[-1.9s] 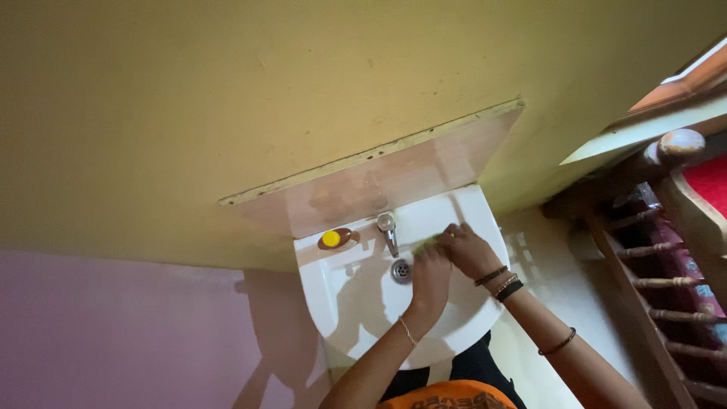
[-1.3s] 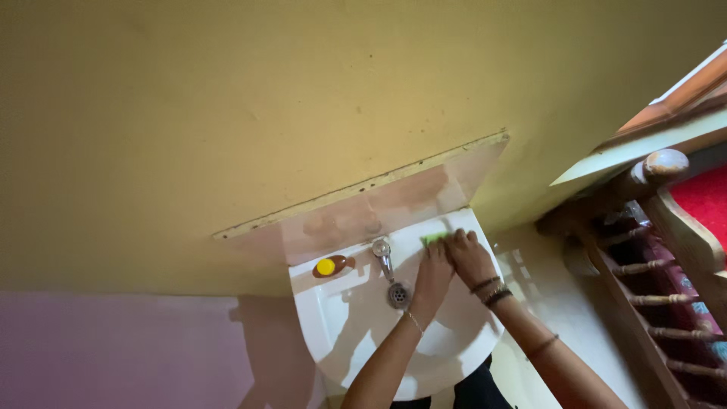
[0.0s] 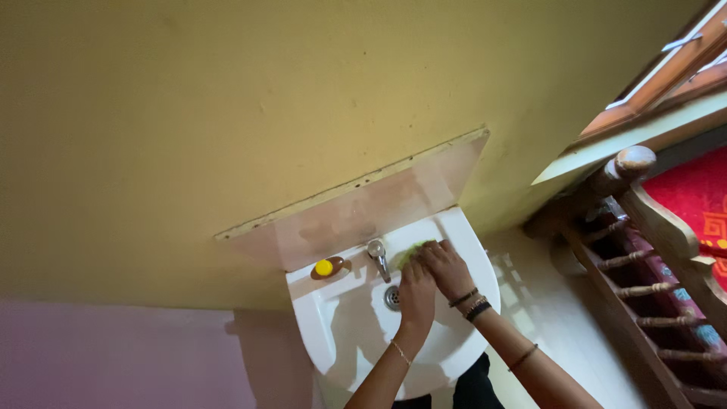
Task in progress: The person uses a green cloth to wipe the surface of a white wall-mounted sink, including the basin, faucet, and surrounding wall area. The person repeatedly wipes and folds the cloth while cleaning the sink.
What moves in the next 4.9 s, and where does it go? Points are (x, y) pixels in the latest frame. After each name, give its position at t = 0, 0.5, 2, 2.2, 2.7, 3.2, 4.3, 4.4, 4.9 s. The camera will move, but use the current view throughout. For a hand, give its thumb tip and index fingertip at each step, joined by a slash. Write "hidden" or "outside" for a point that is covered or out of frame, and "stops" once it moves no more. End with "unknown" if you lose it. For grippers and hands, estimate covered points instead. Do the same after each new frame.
green cloth: (417, 251) (429, 263) (499, 313) (484, 335) (355, 389) (329, 338) (347, 385) (352, 379) (463, 386)
left hand: (420, 279)/(415, 264) (430, 284)/(432, 265) (497, 333)/(496, 325) (487, 354)/(487, 345) outside/(358, 403) (336, 365)/(335, 346) (343, 407)/(341, 387) (356, 406)/(351, 391) (470, 398)/(451, 387)
right hand: (425, 264)/(417, 253) (439, 269)/(437, 264) (501, 334)/(500, 320) (487, 361)/(489, 341) outside/(361, 393) (348, 359)/(340, 343) (354, 381)/(344, 380) (360, 384)/(349, 385) (453, 380)/(446, 372)

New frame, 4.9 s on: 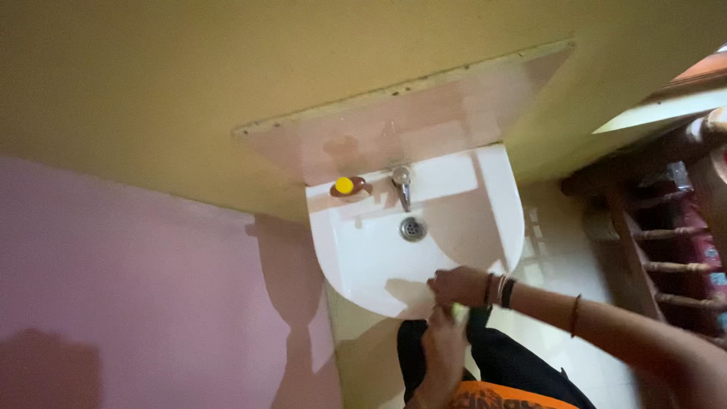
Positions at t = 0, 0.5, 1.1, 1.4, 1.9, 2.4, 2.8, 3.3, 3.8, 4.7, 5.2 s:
green cloth: (458, 311) (508, 238) (485, 166) (481, 157) (507, 242) (480, 279) (430, 264) (448, 260) (437, 266) (428, 284) (430, 286)
left hand: (462, 323)/(445, 311) (505, 272)/(504, 264) (480, 193)/(477, 179) (477, 178)/(478, 167) (489, 247)/(505, 239) (456, 277)/(471, 270) (414, 255)/(426, 240) (406, 257)/(407, 241) (412, 259)/(414, 240) (410, 280)/(415, 266) (407, 282)/(414, 268)
right hand: (450, 304)/(444, 296) (520, 247)/(518, 244) (492, 176)/(486, 174) (500, 171)/(493, 161) (508, 263)/(511, 239) (477, 298)/(476, 276) (438, 263)/(430, 256) (466, 262)/(452, 255) (452, 262)/(436, 254) (451, 280)/(440, 282) (456, 282)/(443, 280)

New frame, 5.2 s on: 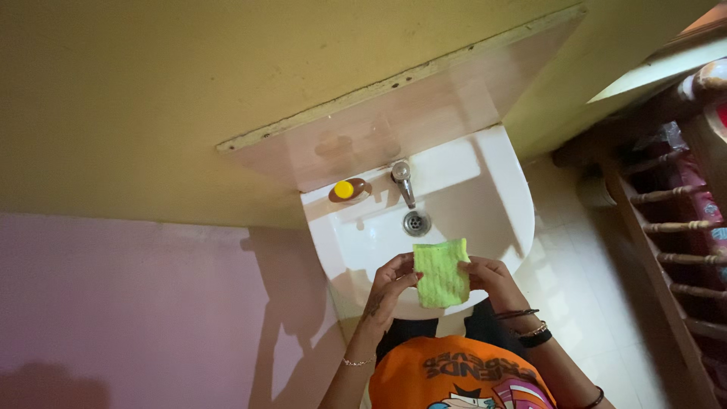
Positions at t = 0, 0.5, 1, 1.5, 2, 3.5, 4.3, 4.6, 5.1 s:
green cloth: (442, 273) (441, 267) (446, 259) (450, 246) (462, 130) (441, 208) (429, 174) (456, 167) (448, 176)
left hand: (419, 274)/(425, 258) (422, 268)/(427, 253) (427, 270)/(429, 252) (428, 265)/(416, 235) (440, 248)/(429, 221) (407, 275)/(398, 257) (415, 276)/(407, 259) (416, 270)/(409, 253) (408, 274)/(401, 257)
right hand: (467, 266)/(454, 264) (468, 262)/(456, 256) (463, 264)/(465, 242) (466, 252)/(461, 236) (479, 151)/(471, 134) (455, 213)/(453, 202) (437, 200)/(420, 189) (475, 178)/(460, 166) (448, 201)/(440, 180)

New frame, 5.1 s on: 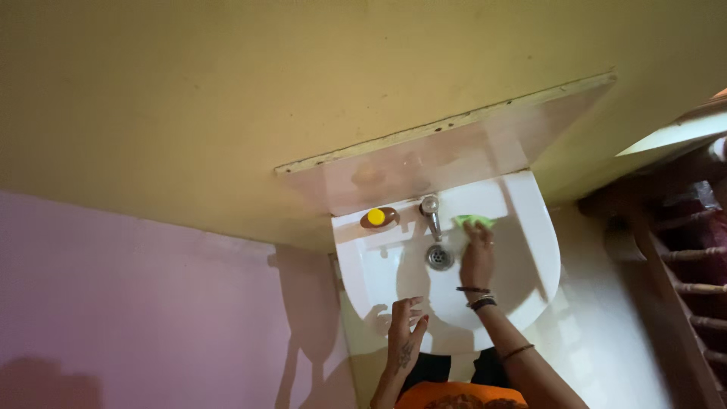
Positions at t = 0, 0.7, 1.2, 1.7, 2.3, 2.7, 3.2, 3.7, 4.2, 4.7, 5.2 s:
green cloth: (473, 223) (390, 247) (438, 286) (438, 300) (436, 297) (434, 298) (432, 301) (402, 300) (412, 299) (421, 295) (433, 291)
left hand: (426, 317)/(420, 298) (410, 314)/(402, 300) (405, 304)/(400, 293) (408, 298)/(415, 290) (417, 315)/(418, 303) (417, 319)/(416, 305) (412, 316)/(411, 303) (395, 310)/(394, 299) (396, 314)/(398, 299) (406, 312)/(411, 300) (411, 308)/(414, 299)
right hand: (470, 246)/(464, 225) (398, 264)/(385, 247) (447, 281)/(440, 270) (456, 279)/(440, 280) (455, 307)/(450, 285) (465, 290)/(443, 287) (458, 296)/(441, 288) (420, 308)/(409, 288) (434, 294)/(424, 283) (444, 291)/(427, 284) (455, 286)/(437, 278)

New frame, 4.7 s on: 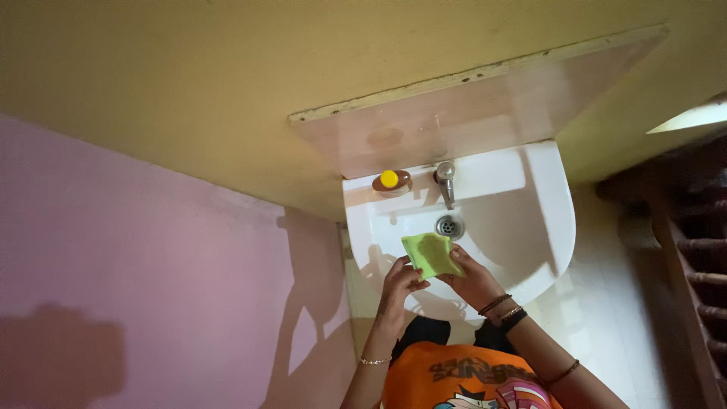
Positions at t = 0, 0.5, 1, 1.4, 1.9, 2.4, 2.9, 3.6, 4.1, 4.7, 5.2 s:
green cloth: (432, 254) (444, 253) (446, 256) (468, 249) (492, 200) (402, 223) (400, 245) (398, 248) (414, 255) (415, 261) (404, 267)
left hand: (416, 268)/(421, 259) (421, 267)/(424, 260) (418, 272)/(423, 263) (415, 272)/(422, 264) (406, 274)/(412, 266) (392, 276)/(396, 268) (392, 276)/(398, 269) (393, 281)/(400, 271) (392, 280)/(398, 271) (392, 274)/(391, 261) (394, 274)/(396, 266)
right hand: (455, 251)/(438, 245) (467, 248)/(449, 240) (472, 250)/(452, 249) (491, 246)/(477, 242) (493, 196)/(499, 193) (404, 219)/(408, 211) (407, 254)/(407, 244) (406, 260)/(404, 247) (433, 248)/(426, 242) (439, 252)/(429, 244) (423, 273)/(409, 257)

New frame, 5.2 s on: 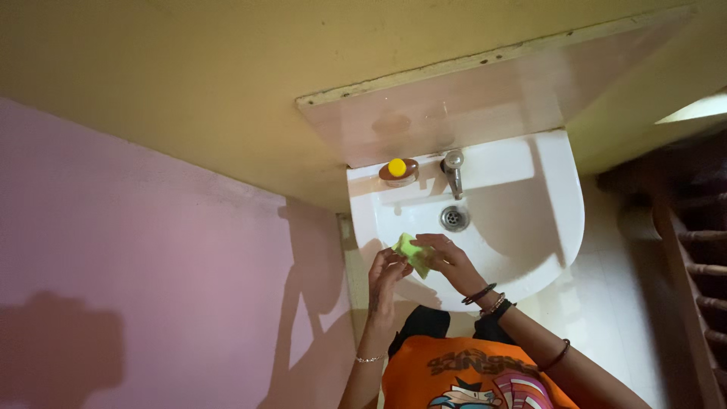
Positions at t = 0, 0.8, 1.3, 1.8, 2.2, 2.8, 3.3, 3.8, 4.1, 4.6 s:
green cloth: (411, 253) (414, 250) (413, 255) (424, 251) (429, 251) (426, 253) (362, 172) (363, 210) (378, 251) (442, 301)
left hand: (401, 261)/(403, 253) (404, 256)/(407, 247) (410, 257)/(411, 247) (420, 261)/(416, 247) (416, 253)/(417, 245) (426, 258)/(422, 230) (352, 190)/(352, 177) (355, 229)/(355, 218) (376, 267)/(375, 259) (453, 315)/(448, 298)
right hand: (430, 260)/(415, 244) (430, 262)/(421, 244) (429, 276)/(420, 248) (432, 273)/(432, 246) (436, 256)/(432, 248) (432, 260)/(430, 246) (368, 203)/(363, 180) (377, 233)/(368, 215) (396, 261)/(385, 256) (457, 297)/(450, 298)

